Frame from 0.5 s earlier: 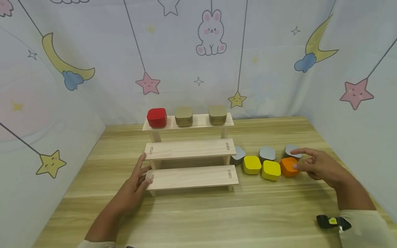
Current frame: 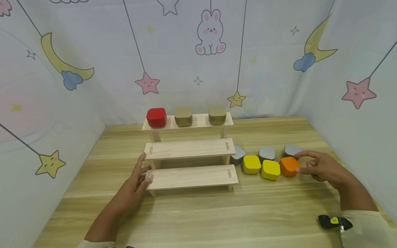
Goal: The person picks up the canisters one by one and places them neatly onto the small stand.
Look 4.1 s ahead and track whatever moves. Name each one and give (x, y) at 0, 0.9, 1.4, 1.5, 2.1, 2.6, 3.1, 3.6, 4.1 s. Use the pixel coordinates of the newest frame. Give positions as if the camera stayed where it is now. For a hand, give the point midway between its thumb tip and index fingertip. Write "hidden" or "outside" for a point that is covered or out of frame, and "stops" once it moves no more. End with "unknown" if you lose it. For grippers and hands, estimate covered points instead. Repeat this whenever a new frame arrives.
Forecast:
orange canister: (289, 167) (290, 167) (290, 167) (291, 167) (292, 163) (290, 157) (284, 151) (262, 146) (247, 141)
right hand: (289, 163) (288, 164) (289, 164) (289, 164) (291, 160) (289, 156) (283, 149) (261, 144) (245, 140)

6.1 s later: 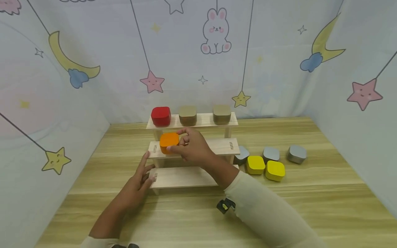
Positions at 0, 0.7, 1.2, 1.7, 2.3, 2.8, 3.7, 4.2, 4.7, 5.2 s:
orange canister: (169, 143) (162, 145) stops
right hand: (169, 141) (161, 143) (161, 143) (161, 142) (171, 144) (192, 147) (231, 156) (254, 153) (268, 154) (272, 160)

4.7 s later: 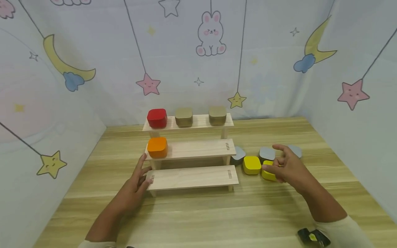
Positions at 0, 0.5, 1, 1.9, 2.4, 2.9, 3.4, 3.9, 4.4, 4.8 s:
yellow canister: (269, 171) (269, 171) (269, 171) (272, 171) (273, 171) (274, 167) (271, 160) (255, 154) (235, 146) (220, 144)
right hand: (263, 154) (268, 160) (268, 166) (267, 169) (269, 168) (270, 164) (267, 156) (252, 152) (232, 145) (217, 141)

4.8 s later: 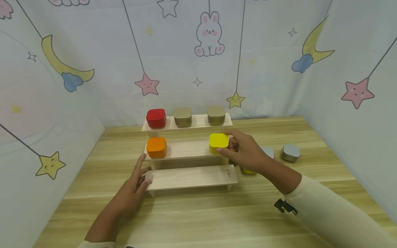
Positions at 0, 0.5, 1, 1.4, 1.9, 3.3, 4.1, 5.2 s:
yellow canister: (219, 143) (204, 143) (192, 142) (188, 143) stops
right hand: (216, 141) (201, 140) (190, 139) (186, 141) (186, 142) (189, 141) (211, 142) (242, 152)

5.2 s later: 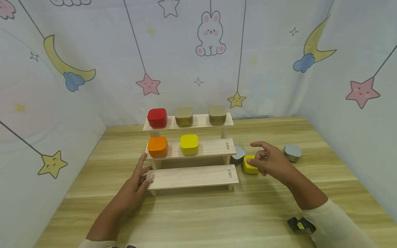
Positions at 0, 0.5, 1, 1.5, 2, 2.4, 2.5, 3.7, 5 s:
yellow canister: (251, 165) (251, 165) (251, 165) (251, 165) (250, 165) (251, 164) (250, 164) (253, 162) (252, 149)
right hand: (244, 152) (247, 156) (250, 159) (249, 160) (248, 161) (248, 161) (247, 161) (250, 160) (249, 147)

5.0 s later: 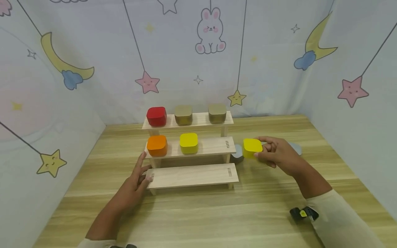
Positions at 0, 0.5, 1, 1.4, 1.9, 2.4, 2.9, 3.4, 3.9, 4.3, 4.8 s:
yellow canister: (252, 148) (240, 141) (225, 141) (222, 141) stops
right hand: (249, 146) (236, 139) (222, 138) (219, 138) (218, 138) (218, 138) (218, 138) (219, 138) (228, 140) (239, 140) (257, 138)

